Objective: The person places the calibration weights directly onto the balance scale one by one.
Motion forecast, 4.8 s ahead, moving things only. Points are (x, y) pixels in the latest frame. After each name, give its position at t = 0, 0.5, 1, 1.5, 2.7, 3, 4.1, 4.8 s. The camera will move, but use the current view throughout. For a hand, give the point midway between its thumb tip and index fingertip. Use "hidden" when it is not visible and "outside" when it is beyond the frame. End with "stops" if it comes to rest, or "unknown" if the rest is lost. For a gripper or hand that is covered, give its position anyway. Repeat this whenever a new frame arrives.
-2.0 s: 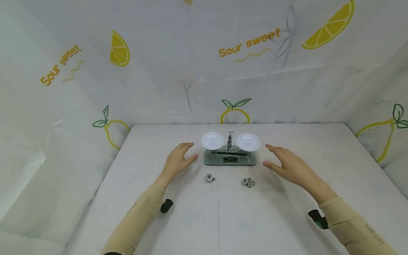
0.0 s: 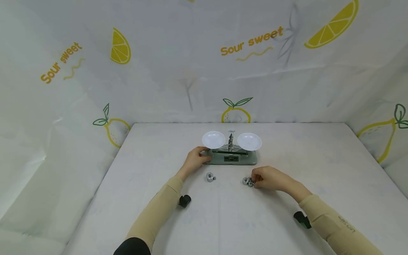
small steel calibration weight: (254, 183) (254, 182) (254, 177) (255, 170) (248, 139) (246, 139) stops
right hand: (259, 186) (260, 186) (261, 179) (261, 173) (255, 140) (252, 140) (250, 140) (253, 147)

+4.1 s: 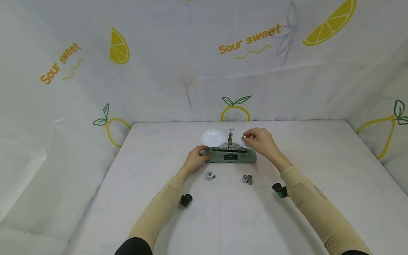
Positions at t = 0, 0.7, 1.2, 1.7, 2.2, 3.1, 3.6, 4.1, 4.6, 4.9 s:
medium steel calibration weight: (250, 177) (250, 177) (250, 177) (250, 177) (250, 177) (250, 176) (250, 171) (253, 164) (252, 150) (251, 145)
right hand: (249, 138) (252, 145) (251, 164) (256, 172) (256, 176) (256, 178) (257, 174) (258, 166) (257, 153) (256, 147)

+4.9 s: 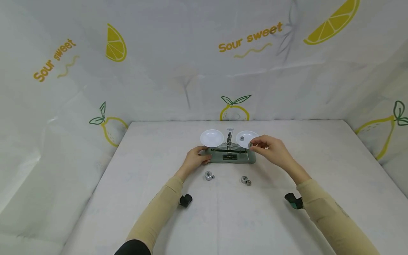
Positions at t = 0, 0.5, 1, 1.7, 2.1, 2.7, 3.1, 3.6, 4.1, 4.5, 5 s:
medium steel calibration weight: (251, 145) (248, 139) (246, 137) stops
right hand: (256, 147) (255, 140) (253, 138) (253, 136) (254, 135) (256, 148) (256, 167) (254, 181) stops

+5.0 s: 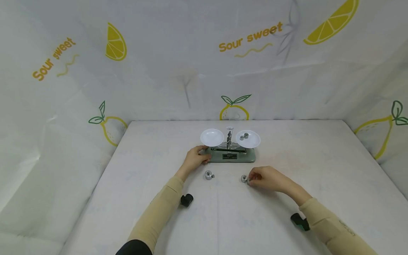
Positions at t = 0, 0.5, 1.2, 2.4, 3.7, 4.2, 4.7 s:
medium steel calibration weight: (249, 181) (251, 177) (251, 170) (252, 137) stops
right hand: (255, 182) (256, 179) (257, 173) (259, 137) (258, 135) (260, 137) (260, 147)

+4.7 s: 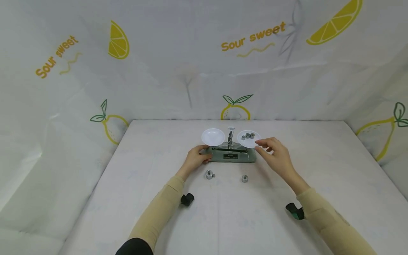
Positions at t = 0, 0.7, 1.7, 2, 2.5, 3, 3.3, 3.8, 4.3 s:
large steel calibration weight: (245, 178) (245, 178) (245, 179) (245, 180) (249, 173) (250, 158) (250, 148) (249, 139) (248, 139)
right hand: (261, 147) (251, 172) (250, 180) (251, 182) (254, 175) (254, 160) (256, 150) (255, 141) (253, 140)

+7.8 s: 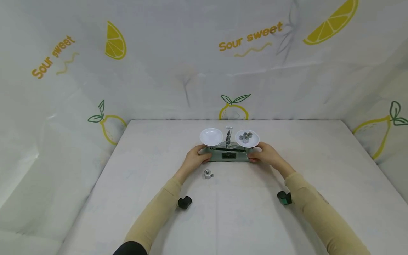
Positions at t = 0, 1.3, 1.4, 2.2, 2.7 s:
largest steel calibration weight: (207, 174) (207, 174) (207, 173) (207, 172) (204, 163)
left hand: (214, 151) (214, 175) (214, 176) (212, 174) (210, 164)

